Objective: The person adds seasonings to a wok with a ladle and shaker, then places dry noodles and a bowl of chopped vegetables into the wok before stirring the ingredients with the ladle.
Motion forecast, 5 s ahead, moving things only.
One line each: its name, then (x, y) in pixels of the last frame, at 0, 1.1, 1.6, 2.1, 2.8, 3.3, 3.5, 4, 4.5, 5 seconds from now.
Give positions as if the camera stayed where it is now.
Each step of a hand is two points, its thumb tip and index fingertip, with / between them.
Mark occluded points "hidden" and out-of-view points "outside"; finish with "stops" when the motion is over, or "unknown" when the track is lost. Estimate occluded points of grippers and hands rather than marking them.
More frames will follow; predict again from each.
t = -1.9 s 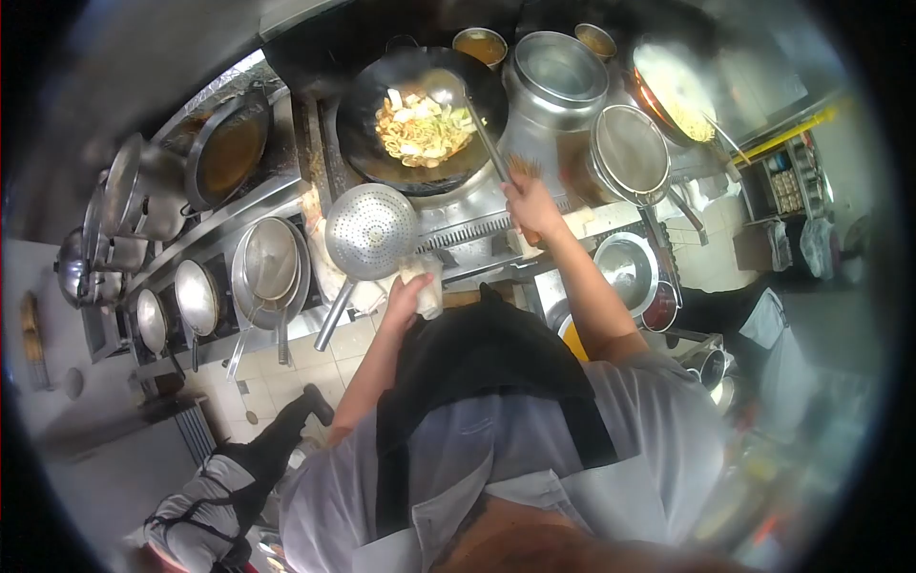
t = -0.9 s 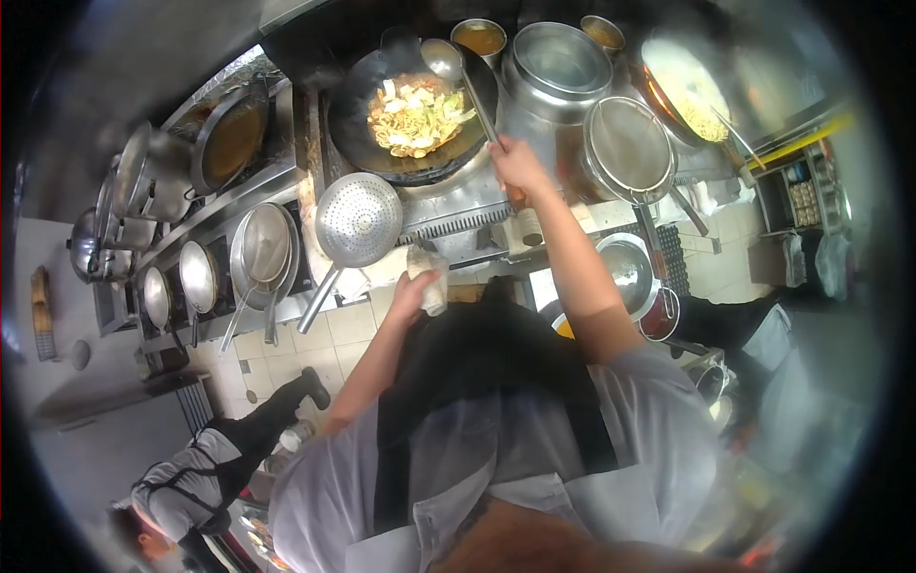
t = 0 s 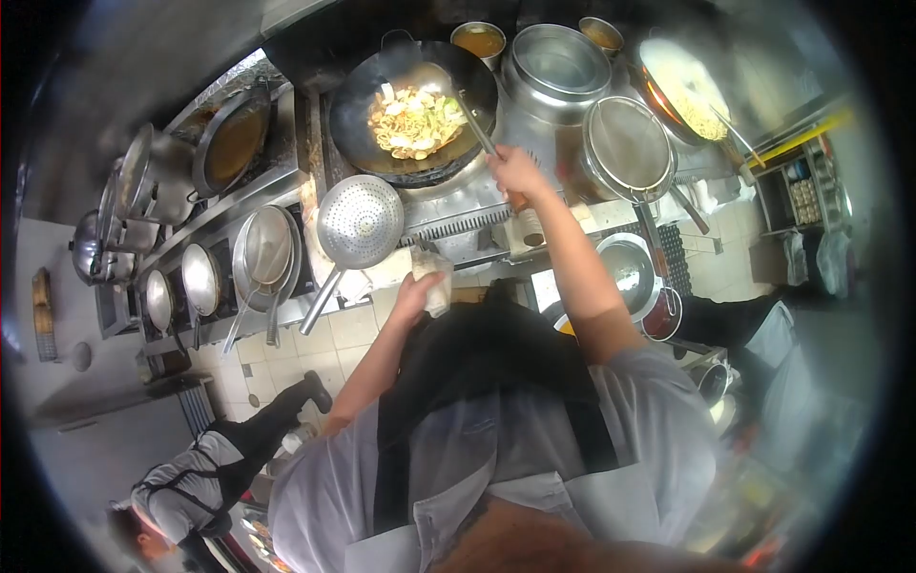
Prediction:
long-handled metal ladle: (474, 125) (558, 190) stops
folded white cloth: (432, 278) (422, 288) (365, 384) (377, 362) (380, 379) (380, 373) stops
left hand: (437, 273)/(435, 265) (427, 282)/(421, 276) (373, 377)/(371, 379) (382, 353)/(377, 361) (388, 377)/(378, 379) (386, 365)/(376, 370) stops
right hand: (489, 156)/(490, 161) (564, 250)/(572, 247) (510, 255)/(517, 263) (524, 266)/(528, 267) stops

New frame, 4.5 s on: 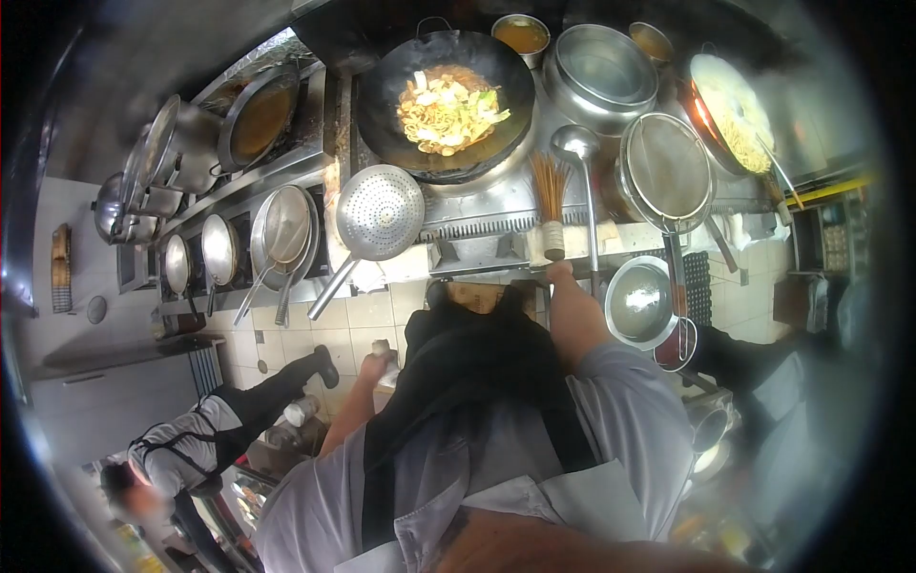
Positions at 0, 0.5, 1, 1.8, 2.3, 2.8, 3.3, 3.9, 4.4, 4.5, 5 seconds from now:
folded white cloth: (386, 361) (387, 359) (390, 357) (414, 297) (449, 326) (465, 402) (477, 435) (481, 393) (479, 351) (472, 345) (486, 362)
left hand: (394, 360)/(386, 359) (395, 358)/(386, 358) (398, 353)/(389, 356) (417, 311)/(417, 298) (452, 339)/(454, 324) (474, 416)/(478, 400) (475, 446)/(478, 433) (475, 406)/(478, 393) (479, 362)/(482, 351) (479, 362)/(482, 353) (492, 372)/(492, 359)
right hand: (549, 268)/(550, 268) (549, 270)/(550, 269) (544, 286)/(545, 284) (508, 376)/(518, 362) outside outside outside outside outside outside outside

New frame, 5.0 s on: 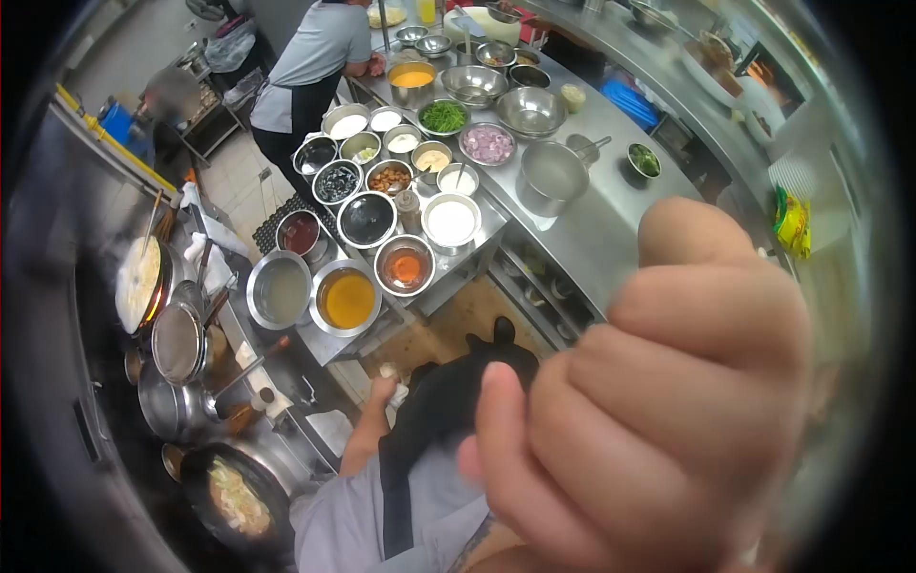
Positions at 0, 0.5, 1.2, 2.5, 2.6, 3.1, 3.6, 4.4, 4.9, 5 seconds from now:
long-handled metal ladle: (240, 377) (240, 377) (240, 377) (240, 377) (240, 377) (240, 377) (240, 377) (240, 377) (233, 383) (224, 388)
folded white cloth: (394, 387) (390, 425) (394, 432) (397, 375) (408, 355) (490, 319) (452, 312) (322, 441) (388, 481) (386, 484)
left hand: (396, 377)/(391, 382) (389, 417)/(388, 422) (396, 425)/(392, 430) (403, 368)/(398, 365) (414, 344)/(410, 341) (476, 300)/(472, 300) (431, 305)/(432, 297) (310, 435)/(318, 436) (376, 486)/(377, 479) (374, 488)/(376, 482)
right hand: (457, 471)/(477, 428) (487, 321)/(501, 317) (558, 283)/(571, 298) (545, 288)/(553, 300) (514, 307)/(518, 312) (496, 313)/(493, 299) (476, 304)/(459, 285) (295, 401)/(288, 391) (268, 363)/(265, 354) (261, 373)/(262, 364)

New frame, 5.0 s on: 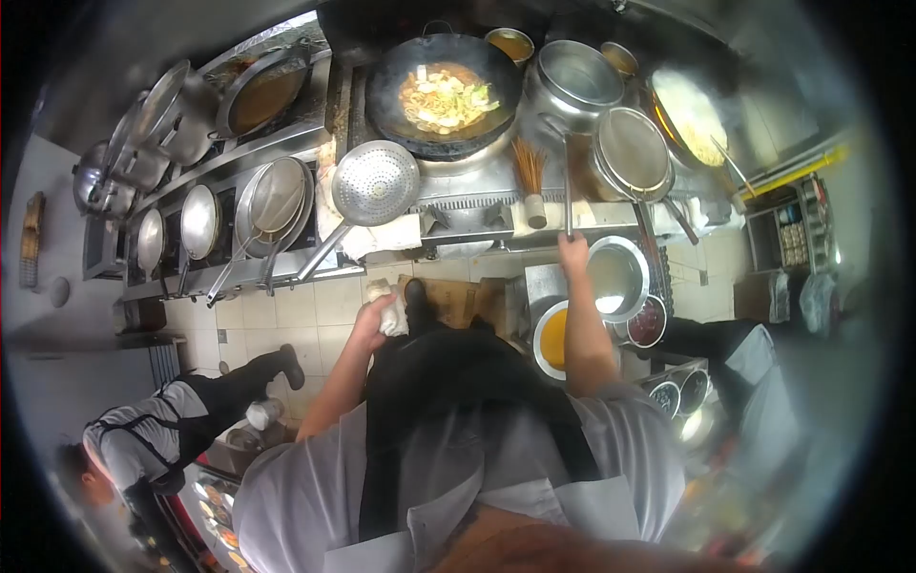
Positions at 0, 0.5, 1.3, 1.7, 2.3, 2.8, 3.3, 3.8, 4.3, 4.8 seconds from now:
long-handled metal ladle: (567, 175) (510, 92) (490, 85) (459, 104) (455, 108) (497, 120) (473, 127) (510, 106) (514, 104) (490, 112)
folded white cloth: (389, 308) (383, 248) (393, 237) (408, 232) (414, 223) (399, 220) (401, 219) (401, 225) stops
left hand: (391, 295)/(396, 295) (387, 241)/(393, 239) (397, 227)/(398, 224) (414, 223)/(414, 219) (420, 215)/(421, 209) (403, 211)/(404, 211) (407, 209)/(407, 206) (405, 216)/(406, 213) stops
right hand: (561, 234)/(568, 238) (509, 132)/(516, 143) (501, 120)/(510, 117) (502, 132)/(500, 115) (505, 138)/(498, 118) (557, 169)/(552, 151) (526, 175)/(527, 162) (564, 154)/(565, 134) (565, 134)/(562, 116) (506, 151)/(515, 164)

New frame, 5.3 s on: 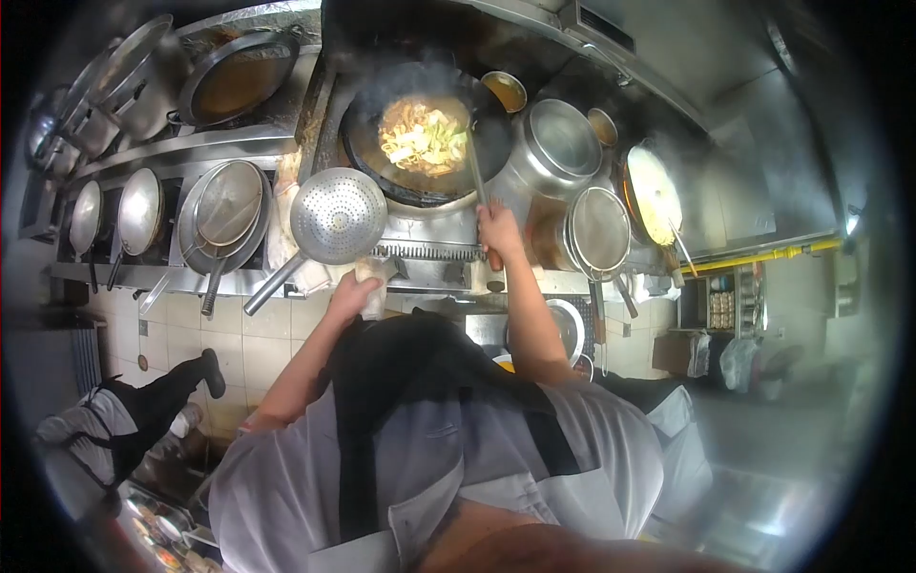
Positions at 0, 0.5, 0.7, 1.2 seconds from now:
long-handled metal ladle: (475, 163) (476, 177) (489, 150) (490, 143)
right hand: (482, 206)/(484, 219) (479, 220)/(482, 232) (484, 196)/(488, 207) (487, 185)/(492, 197)

